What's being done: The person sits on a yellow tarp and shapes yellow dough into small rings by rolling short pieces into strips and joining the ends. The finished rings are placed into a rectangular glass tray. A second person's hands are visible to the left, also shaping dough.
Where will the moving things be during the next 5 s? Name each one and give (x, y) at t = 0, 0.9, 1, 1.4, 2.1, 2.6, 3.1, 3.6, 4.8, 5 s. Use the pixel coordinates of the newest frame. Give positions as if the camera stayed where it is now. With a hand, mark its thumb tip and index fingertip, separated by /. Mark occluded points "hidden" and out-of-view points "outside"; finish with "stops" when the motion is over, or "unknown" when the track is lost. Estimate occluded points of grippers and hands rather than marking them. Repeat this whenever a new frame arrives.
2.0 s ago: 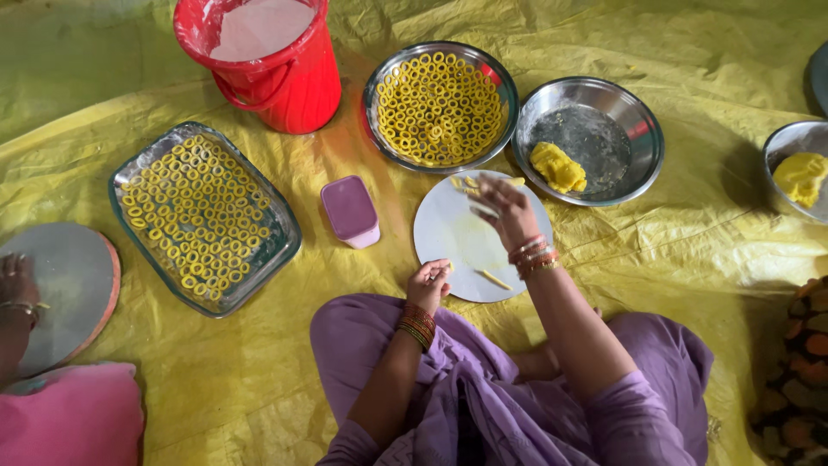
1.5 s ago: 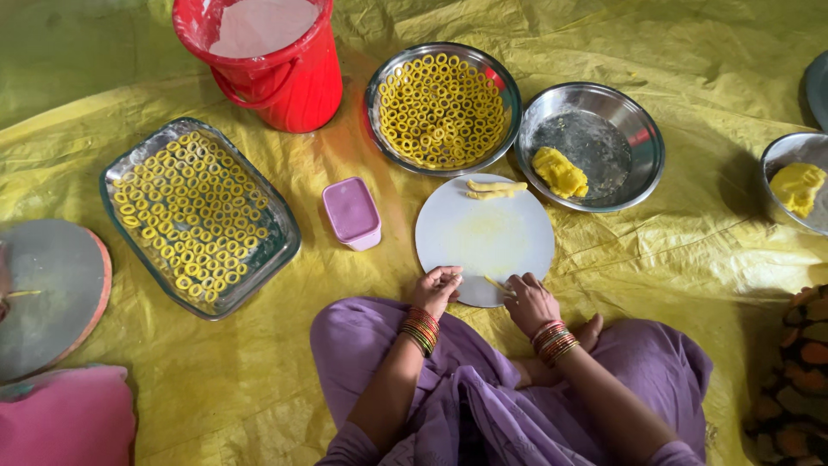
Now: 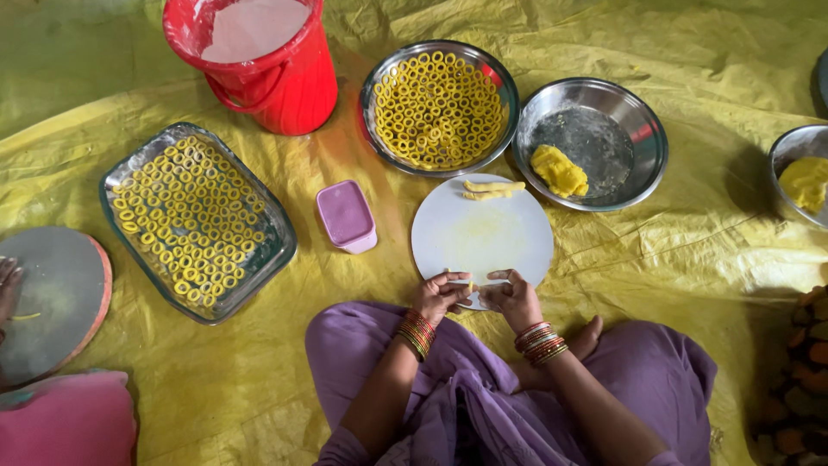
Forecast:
thin yellow dough strip: (470, 281) (476, 286) (476, 286) (473, 284) (469, 279) (474, 276) (489, 271) (499, 267) (472, 281) (470, 281)
left hand: (467, 290)/(469, 278) (469, 292)/(480, 277) (470, 293)/(479, 279) (469, 291)/(472, 278) (463, 284)/(464, 268) (463, 284)/(465, 269) (449, 273)/(448, 265) (454, 271)/(449, 260) (469, 287)/(469, 274) (469, 287)/(468, 275)
right hand: (488, 290)/(490, 278) (501, 280)/(493, 269) (501, 282)/(492, 271) (486, 290)/(479, 281) (476, 286)/(477, 278) (485, 281)/(481, 276) (495, 274)/(495, 269) (511, 268)/(512, 261) (482, 286)/(479, 284) (482, 286)/(481, 285)

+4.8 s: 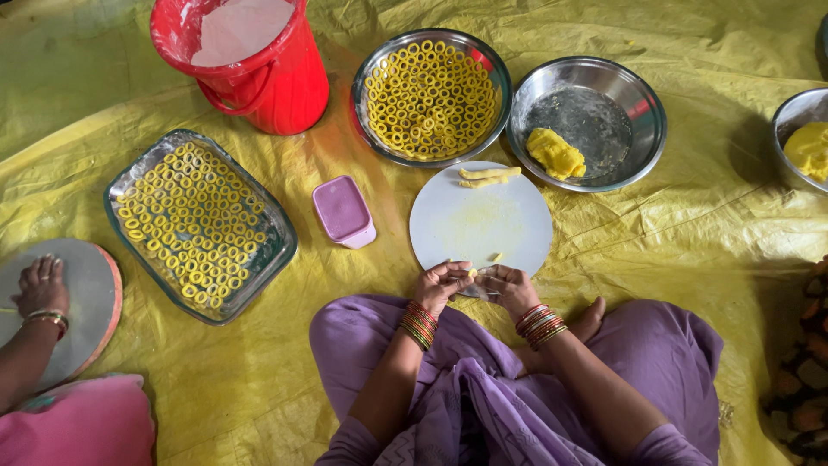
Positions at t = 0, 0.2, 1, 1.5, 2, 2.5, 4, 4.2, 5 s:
thin yellow dough strip: (472, 273) (471, 273) (472, 271) (472, 273) (474, 271) (477, 271) (481, 255) (481, 256) hidden
left hand: (470, 279)/(469, 266) (470, 279)/(469, 268) (466, 273)/(467, 266) (465, 274)/(463, 263) (466, 278)/(465, 266) (469, 278)/(468, 271) (425, 275)/(424, 257) (427, 275)/(423, 257) (427, 268)/(424, 259)
right hand: (482, 278)/(480, 276) (483, 277)/(482, 276) (482, 278)/(481, 280) (476, 280)/(477, 280) (481, 277)/(482, 272) (485, 275)/(485, 272) (498, 259)/(486, 244) (507, 238)/(501, 222) (450, 271)/(491, 235)

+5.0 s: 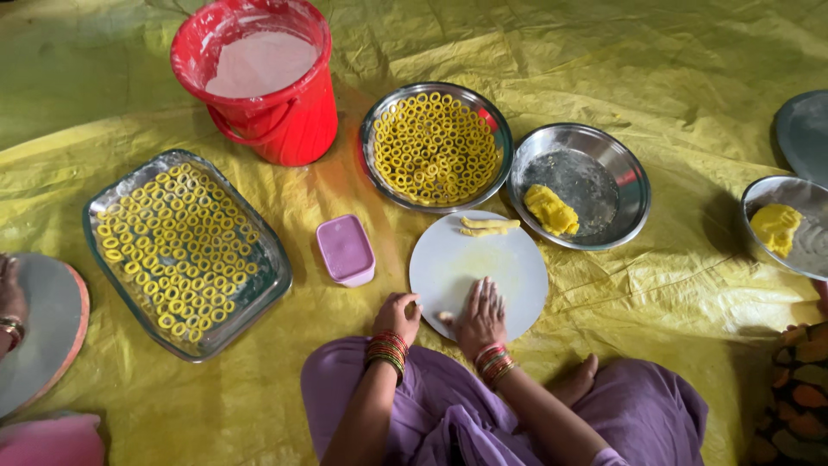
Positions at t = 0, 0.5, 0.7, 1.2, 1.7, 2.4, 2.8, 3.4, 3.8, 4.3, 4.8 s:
right hand: (440, 310)/(482, 277) (446, 303)/(488, 273) (461, 276)/(504, 253) (441, 318)/(467, 282) (446, 296)/(485, 265) (432, 325)/(466, 285) (438, 324)/(469, 287) (439, 306)/(471, 271) (442, 308)/(471, 273) (461, 306)/(494, 271) (436, 331)/(460, 284)

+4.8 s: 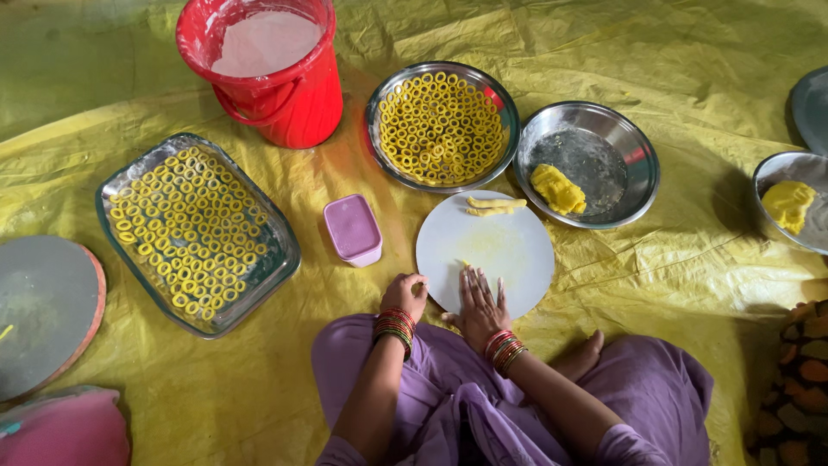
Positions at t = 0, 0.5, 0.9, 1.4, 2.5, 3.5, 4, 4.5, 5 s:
thin yellow dough strip: (464, 265) (511, 252) (510, 248) (472, 292) (465, 307) (473, 321) (468, 309) stops
left hand: (425, 286)/(423, 281) (424, 286)/(422, 281) (424, 285)/(421, 281) (462, 309)/(461, 290) (462, 313)/(463, 299) (473, 318)/(481, 308) (469, 312)/(465, 287) (466, 310)/(467, 293) (460, 305)/(460, 293)
right hand: (440, 311)/(463, 264) (546, 260)/(557, 244) (516, 261)/(523, 256) (489, 292)/(487, 293) (482, 316)/(481, 296) (503, 304)/(489, 296) (494, 299)/(476, 295) (478, 314)/(473, 308) (479, 311)/(477, 308)

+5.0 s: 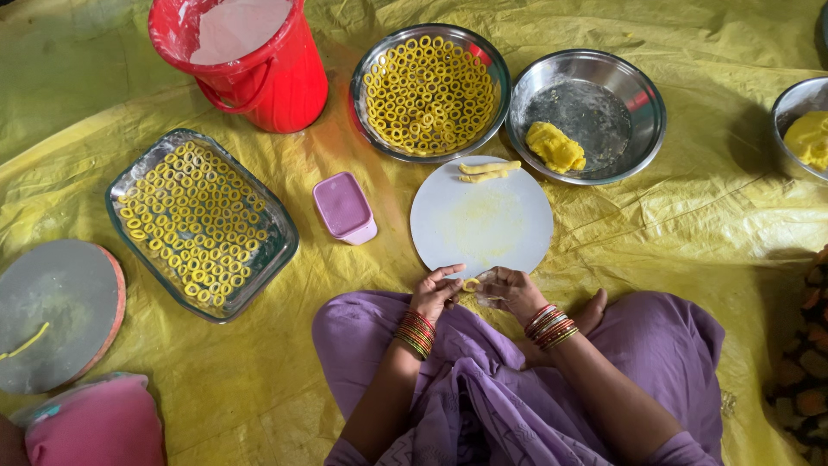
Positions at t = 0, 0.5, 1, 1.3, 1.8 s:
thin yellow dough strip: (471, 285) (466, 186) hidden hidden hidden
short thick yellow dough piece: (481, 177) (481, 177) (475, 176) (483, 211) (534, 233)
left hand: (463, 281)/(463, 269) (450, 270)/(453, 262) (453, 267)/(454, 259) (449, 262)/(457, 256) (451, 260)/(458, 253)
right hand: (480, 286)/(480, 283) (469, 194)/(467, 187) (468, 198)/(474, 163) (477, 203)/(489, 189) (488, 259)/(511, 222)

